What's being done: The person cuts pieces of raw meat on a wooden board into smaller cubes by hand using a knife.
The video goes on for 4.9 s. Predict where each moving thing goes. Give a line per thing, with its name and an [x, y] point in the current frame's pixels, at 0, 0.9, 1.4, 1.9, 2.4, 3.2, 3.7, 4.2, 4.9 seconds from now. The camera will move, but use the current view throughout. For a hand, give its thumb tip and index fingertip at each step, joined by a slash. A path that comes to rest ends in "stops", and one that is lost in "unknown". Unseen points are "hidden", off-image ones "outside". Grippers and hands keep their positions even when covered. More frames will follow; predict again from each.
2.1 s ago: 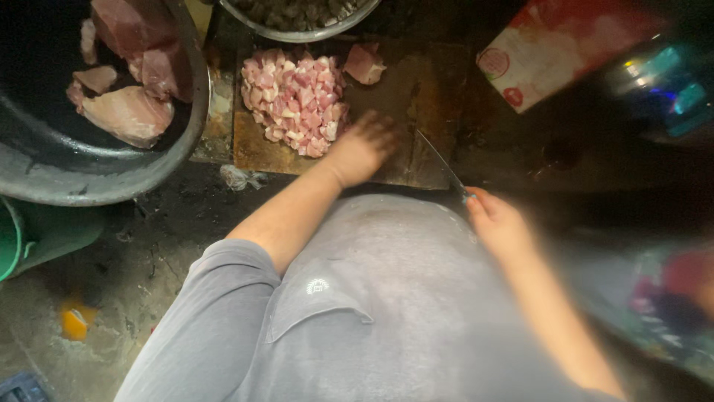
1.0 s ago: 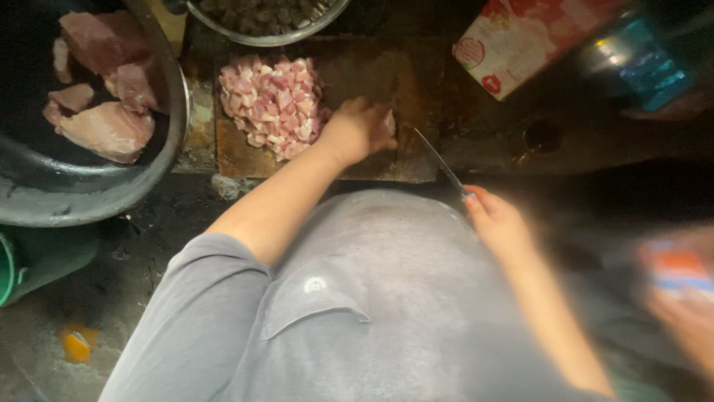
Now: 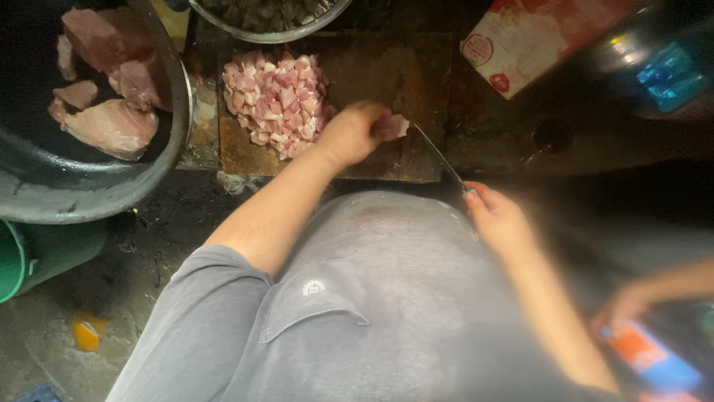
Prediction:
kitchen knife with blue handle: [448, 166] [426, 144] [405, 143] [383, 121] [379, 116] [399, 141] [423, 165] [425, 173] [430, 155]
raw meat piece with pale fatty side: [388, 126] [377, 121] [373, 119] [373, 120] [373, 119] [370, 119] [375, 136] [381, 146] [371, 137]
pink raw meat piece with fat tip: hidden hidden hidden hidden hidden hidden [412, 141] [412, 141] [424, 117]
left hand: [384, 134]/[386, 120] [376, 128]/[370, 116] [373, 129]/[370, 122] [374, 129]/[369, 119] [369, 128]/[366, 118] [369, 131]/[365, 122] [368, 131]/[362, 118] [370, 153]/[380, 131] [367, 142]/[364, 132]
right hand: [467, 196]/[466, 184] [444, 172]/[449, 158] [423, 166]/[435, 177] [402, 146]/[413, 155] [391, 134]/[404, 143] [406, 155]/[420, 160] [437, 183]/[452, 188] [440, 189]/[455, 196] [444, 184]/[445, 170]

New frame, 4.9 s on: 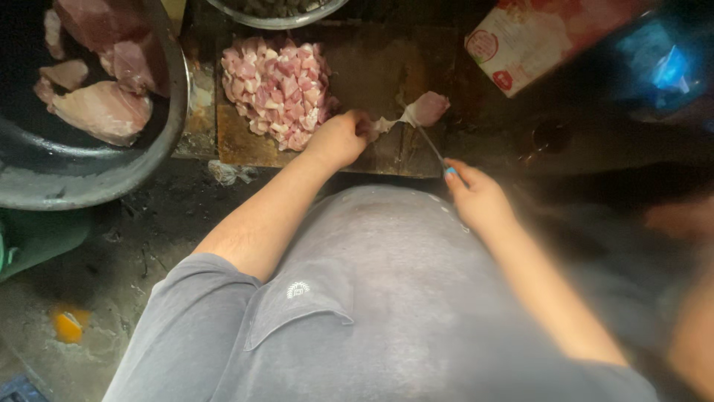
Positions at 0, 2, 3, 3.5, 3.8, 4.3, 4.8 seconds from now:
kitchen knife with blue handle: [433, 147] [480, 184] [508, 198] [498, 186] [496, 185] [487, 152] [483, 178]
raw meat piece with pale fatty side: [374, 127] [411, 112] stops
pink raw meat piece with fat tip: [428, 108] [387, 65] stops
right hand: [446, 176]/[447, 163] [499, 216]/[497, 202] [526, 237]/[525, 221] [517, 223]/[517, 205] [514, 220]/[513, 201] [544, 226]/[550, 201] [532, 269]/[537, 249]

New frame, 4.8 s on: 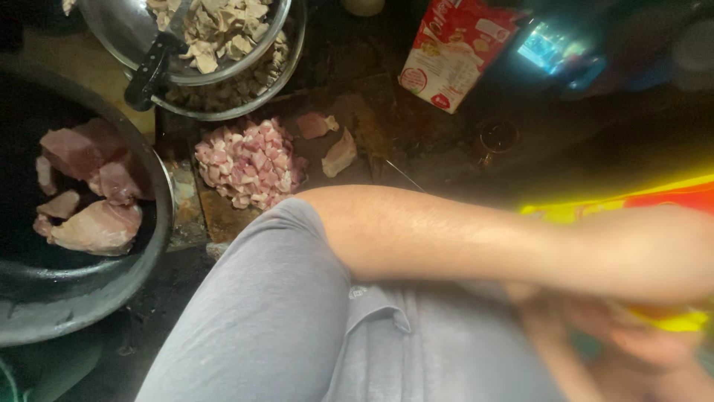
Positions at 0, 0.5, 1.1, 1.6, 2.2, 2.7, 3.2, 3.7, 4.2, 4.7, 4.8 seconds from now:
kitchen knife with blue handle: [411, 181] [401, 180] [396, 170] [415, 149] [349, 155] [342, 158] [362, 172] [368, 161] [370, 152] [355, 169] [352, 167]
raw meat piece with pale fatty side: [339, 154] [339, 154] [339, 154] [339, 154] [326, 137] [324, 139] [328, 144] [328, 140] [331, 149] stops
yellow and red plastic packet: [636, 218] [634, 203] hidden hidden hidden hidden hidden hidden hidden hidden hidden
left hand: outside/[707, 295] outside/[704, 287] [679, 237]/[677, 218] [310, 137]/[304, 134] [313, 157]/[308, 153] [312, 161]/[308, 157] [298, 162]/[296, 157] [314, 148]/[310, 142] [322, 155]/[316, 151] [316, 164]/[316, 162] [316, 164]/[315, 162]
right hand: [480, 242]/[480, 225] [476, 242]/[475, 227] [455, 200]/[452, 186] [435, 176]/[433, 169] [378, 172]/[366, 155] [359, 168]/[346, 153] [390, 187]/[375, 170] [389, 179]/[380, 158] [394, 178]/[384, 156] [383, 186]/[368, 168] [380, 184]/[366, 167]

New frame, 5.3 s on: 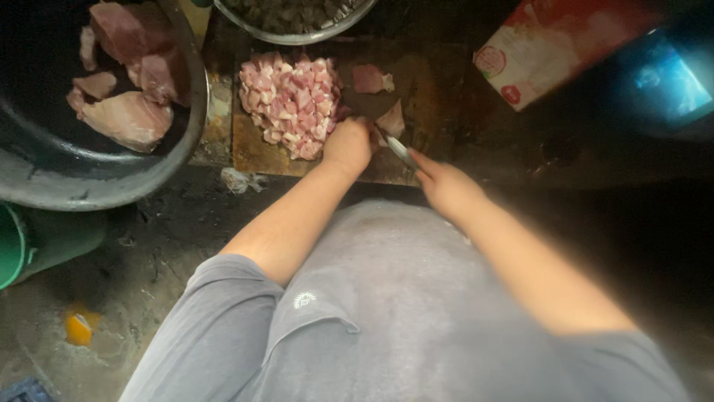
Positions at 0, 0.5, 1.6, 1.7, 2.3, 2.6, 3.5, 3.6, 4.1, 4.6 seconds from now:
kitchen knife with blue handle: [402, 153] [436, 168] [415, 152] [425, 172] [423, 159] [419, 157] [464, 176] [463, 173] [430, 162] [407, 145]
left hand: [366, 137]/[365, 132] [385, 132]/[383, 127] [374, 128]/[372, 117] [364, 120]/[370, 104] [384, 129]/[380, 125] [380, 132]/[380, 131] [401, 143]/[406, 126] [391, 143]/[404, 128] [382, 133]/[380, 127] [379, 133]/[379, 131]
right hand: [419, 176]/[411, 150] [452, 198]/[449, 171] [428, 174]/[422, 147] [446, 198]/[439, 173] [441, 188]/[436, 161] [435, 182]/[429, 157] [475, 206]/[480, 179] [474, 202]/[479, 175] [446, 190]/[443, 163] [417, 160]/[410, 136]

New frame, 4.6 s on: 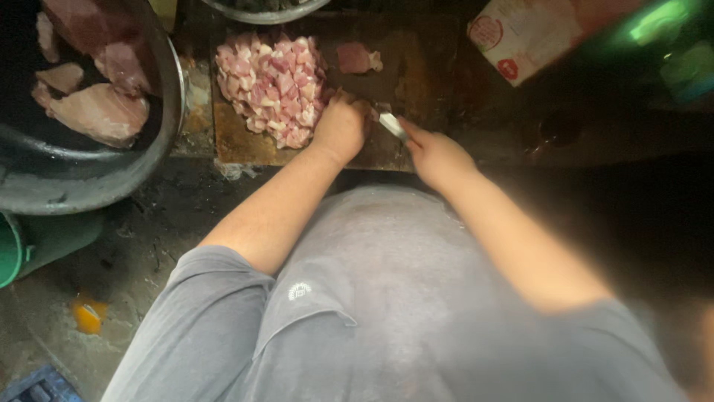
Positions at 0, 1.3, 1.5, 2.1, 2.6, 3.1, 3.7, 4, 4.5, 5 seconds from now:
kitchen knife with blue handle: [396, 128] [404, 139] [401, 135] [432, 172] [433, 170] [440, 169] [450, 183] [462, 185] [456, 177] [467, 159]
pink raw meat piece with fat tip: [356, 58] [356, 58] [356, 58] [356, 58] [356, 58] [357, 53] [384, 84] [381, 114] [360, 121] [415, 116]
left hand: [367, 116]/[367, 114] [370, 125]/[372, 125] [362, 121]/[361, 120] [384, 131]/[403, 108] [330, 136]/[338, 106] [359, 64]/[363, 41] [395, 97]/[385, 76] [374, 111]/[385, 100] [345, 123]/[351, 121] [407, 119]/[410, 118]
right hand: [407, 144]/[399, 119] [419, 160]/[413, 131] [418, 158]/[410, 129] [454, 200]/[450, 172] [456, 200]/[452, 172] [459, 198]/[456, 172] [465, 217]/[470, 188] [473, 216]/[484, 189] [471, 207]/[475, 182] [479, 197]/[481, 180]

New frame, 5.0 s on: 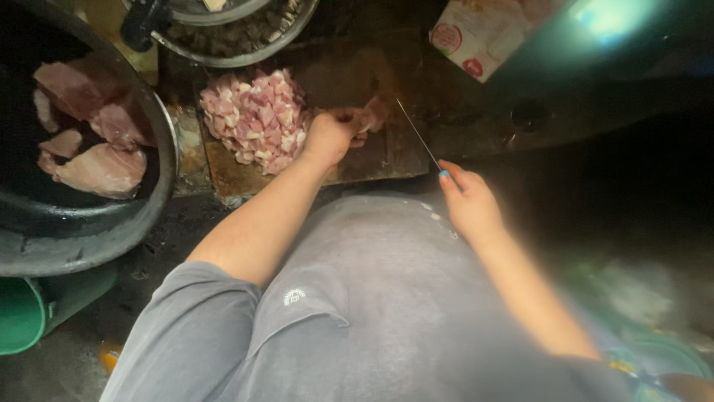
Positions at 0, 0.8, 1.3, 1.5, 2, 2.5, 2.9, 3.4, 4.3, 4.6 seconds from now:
kitchen knife with blue handle: [425, 145] [378, 151] [347, 128] [376, 154] [410, 170] [421, 166] [424, 165] [378, 160] [400, 184] [413, 166]
pink raw meat piece with fat tip: [371, 114] [358, 120] [357, 120] [356, 122] [358, 122] [362, 131] [361, 132] [355, 133] [355, 131] [364, 130]
left hand: [364, 118]/[368, 117] [341, 140]/[341, 137] [333, 141]/[338, 137] [324, 138]/[324, 134] [347, 123]/[339, 112] [372, 132]/[362, 120] [352, 146]/[361, 134] [347, 147]/[341, 142] [329, 140]/[328, 122] [353, 135]/[354, 118]
right hand: [442, 179]/[443, 163] [400, 174]/[397, 166] [366, 145]/[365, 141] [398, 175]/[398, 167] [431, 195]/[428, 185] [442, 196]/[441, 186] [437, 194]/[440, 176] [404, 189]/[394, 168] [424, 206]/[417, 183] [431, 197]/[431, 172]

